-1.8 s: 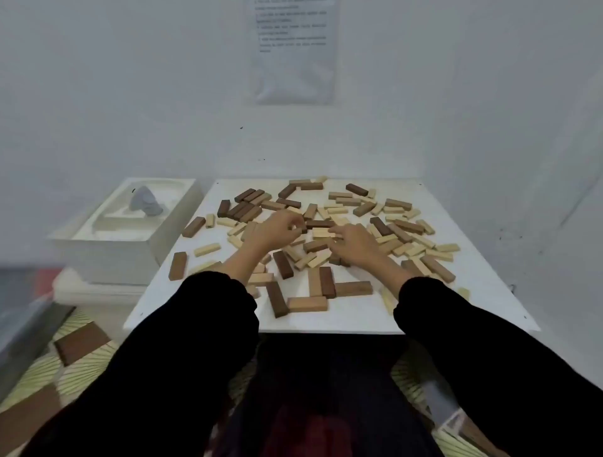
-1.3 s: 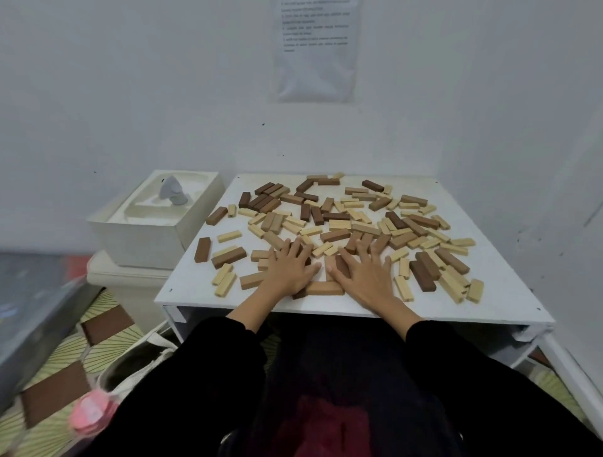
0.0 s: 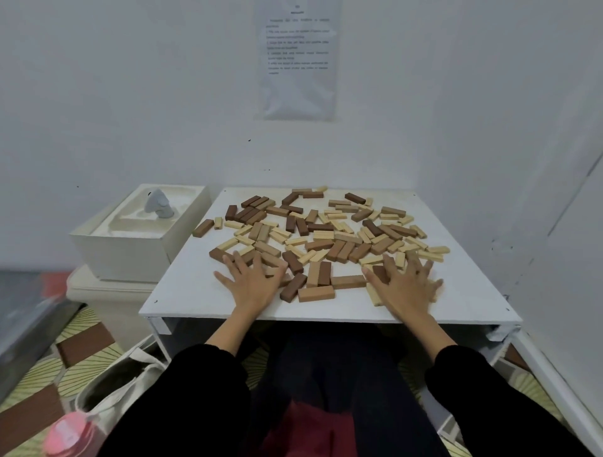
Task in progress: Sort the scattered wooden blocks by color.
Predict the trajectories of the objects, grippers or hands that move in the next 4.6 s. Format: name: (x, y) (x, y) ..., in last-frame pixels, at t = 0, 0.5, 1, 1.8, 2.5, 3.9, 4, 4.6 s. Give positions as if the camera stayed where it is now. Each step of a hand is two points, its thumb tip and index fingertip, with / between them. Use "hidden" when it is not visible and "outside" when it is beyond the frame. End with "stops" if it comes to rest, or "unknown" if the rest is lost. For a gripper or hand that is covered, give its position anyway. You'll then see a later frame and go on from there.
pile of light and dark wooden blocks: (320, 237) (318, 232) (318, 215) (318, 207) stops
tan wooden block: (313, 274) (312, 264) (309, 246) (309, 246) (308, 242) (314, 230) stops
dark brown wooden block: (325, 273) (323, 264) (320, 244) (320, 244) (319, 235) (323, 231) stops
left hand: (286, 263)/(258, 252) (304, 262)/(276, 243) (303, 232)/(279, 216) (268, 217)/(261, 213) (238, 223)/(212, 222) (271, 223)/(245, 219) (274, 220)/(243, 218) (256, 203)/(239, 205)
right hand: (365, 270)/(386, 255) (342, 273)/(365, 251) (338, 235)/(359, 222) (332, 229)/(342, 222) (298, 235)/(311, 222) (379, 234)/(394, 220) (374, 232)/(390, 218) (401, 208)/(419, 208)

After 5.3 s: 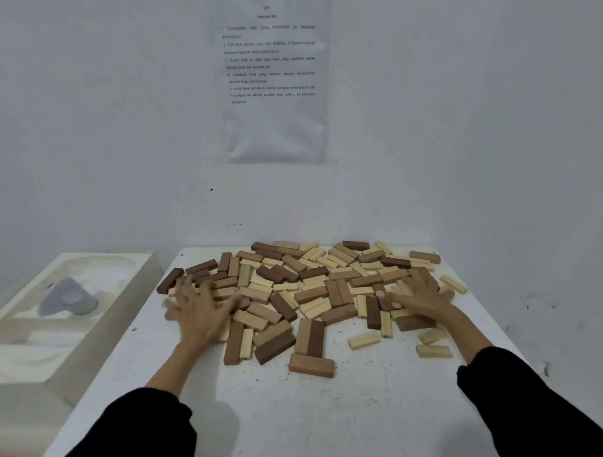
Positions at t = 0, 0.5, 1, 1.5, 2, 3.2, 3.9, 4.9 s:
dark brown wooden block: (317, 338) (319, 336) (324, 329) (316, 322) stops
left hand: (241, 290)/(213, 284) (282, 360)/(289, 295) (278, 331)/(271, 304) (291, 323)/(284, 290) (295, 338)/(287, 291) (289, 326)/(279, 293) (292, 322)/(281, 291) (289, 317)/(275, 294)
right hand: (373, 293)/(400, 274) (318, 324)/(328, 278) (320, 316)/(332, 282) (354, 292)/(365, 282) (371, 340)/(396, 298) (331, 264)/(331, 253) (408, 275)/(425, 269) (386, 268)/(395, 262)

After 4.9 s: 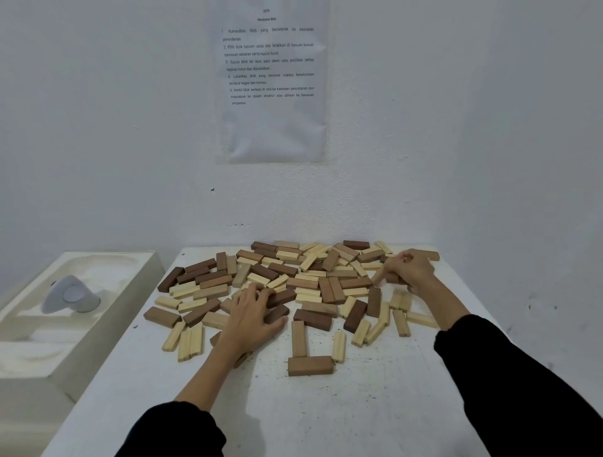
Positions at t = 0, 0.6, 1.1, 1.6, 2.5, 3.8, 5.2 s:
medium brown wooden block: (311, 366) (311, 366) (311, 366) (311, 366) (297, 361) hidden hidden
left hand: (288, 315)/(275, 293) (288, 310)/(276, 292) (287, 309)/(279, 288) (289, 309)/(279, 287) (245, 356)/(224, 301) (243, 332)/(237, 327) (193, 343)/(189, 297)
right hand: (385, 267)/(394, 260) (373, 230)/(366, 234) (423, 261)/(413, 252) (414, 250)/(417, 250) (269, 367)/(281, 337) (264, 338)/(259, 308) (255, 335)/(256, 308)

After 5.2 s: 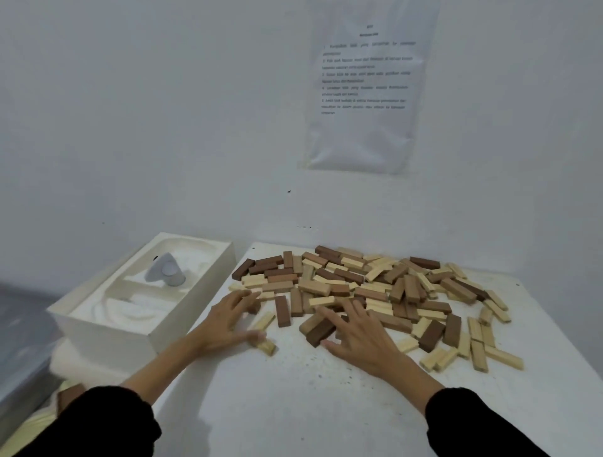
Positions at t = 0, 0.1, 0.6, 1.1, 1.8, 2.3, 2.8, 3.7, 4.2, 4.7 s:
handful of pale and brown blocks: (260, 325) (260, 329) (265, 324) (269, 323) (274, 318) (313, 269) hidden hidden hidden hidden
handful of brown blocks: (324, 326) (320, 326) (325, 331) (327, 332) (339, 327) (373, 272) hidden hidden hidden hidden
left hand: (266, 332)/(261, 288) (273, 361)/(272, 298) (282, 357)/(273, 295) (288, 342)/(282, 293) (287, 327)/(273, 315) (328, 280)/(326, 265) (322, 266)/(313, 257) (346, 331)/(325, 300) (418, 342)/(394, 301) (437, 381)/(432, 333)
right hand: (320, 336)/(321, 310) (313, 334)/(312, 311) (314, 351)/(317, 323) (316, 345)/(319, 321) (329, 333)/(336, 325) (359, 273)/(369, 260) (425, 267)/(422, 264) (401, 349)/(422, 318) (466, 335)/(462, 329) (435, 394)/(439, 325)

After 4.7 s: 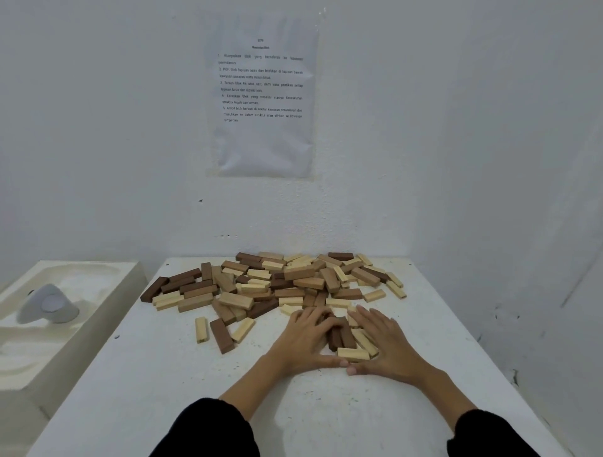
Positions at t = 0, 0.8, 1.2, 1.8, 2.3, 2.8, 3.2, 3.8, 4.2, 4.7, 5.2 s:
handful of dark brown blocks: (339, 335) (287, 342) (281, 316) (263, 268) hidden hidden hidden hidden hidden hidden hidden
handful of pale and tan blocks: (364, 342) (340, 338) (335, 323) (302, 258) hidden hidden hidden hidden hidden hidden hidden
handful of mixed wooden blocks: hidden hidden hidden hidden (246, 331) (259, 332) (277, 332) (291, 337) (266, 307) (223, 257) hidden
handful of pale blocks: hidden hidden hidden (329, 326) (329, 326) (302, 333) (310, 330) (336, 319) (337, 301) (338, 251) hidden
left hand: (349, 360)/(344, 318) (306, 352)/(290, 336) (301, 328)/(293, 307) (277, 269)/(268, 253) (238, 295)/(228, 284) (270, 346)/(250, 316) (283, 335)/(272, 308) (303, 342)/(285, 330) (276, 313)/(279, 294) (232, 255)/(227, 246) (171, 271)/(170, 287)
right hand: (348, 372)/(349, 310) (324, 346)/(339, 328) (318, 327)/(336, 317) (292, 249)/(301, 242) (323, 278)/(325, 265) (277, 351)/(290, 330) (298, 355)/(304, 333) (328, 330)/(333, 318) (333, 310)/(335, 302) (328, 252)/(336, 243) (354, 259)/(359, 263)

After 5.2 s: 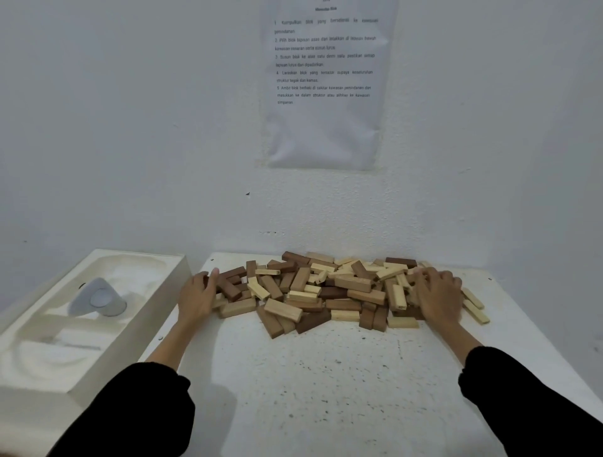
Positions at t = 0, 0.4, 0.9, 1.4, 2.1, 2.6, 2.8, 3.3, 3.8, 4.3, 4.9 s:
pile of light and dark wooden blocks: (334, 292) (344, 292) (344, 296) (348, 298) stops
left hand: (216, 270)/(214, 285) (236, 263)/(245, 272) (258, 256)/(262, 264) (326, 343)/(283, 290) (326, 342)/(273, 286) (327, 321)/(300, 286) (296, 326)/(263, 301) (287, 356)/(269, 321) (262, 298)/(265, 290) (252, 278)/(231, 256) (252, 280)/(242, 257)
right hand: (421, 270)/(426, 274) (402, 288)/(410, 294) (411, 287)/(411, 291) (406, 296)/(410, 297) (406, 298)/(409, 298) (408, 318)/(416, 306) (403, 356)/(402, 338) (390, 381)/(391, 354) (339, 314)/(330, 291) (301, 281)/(293, 266) (298, 285)/(302, 259)

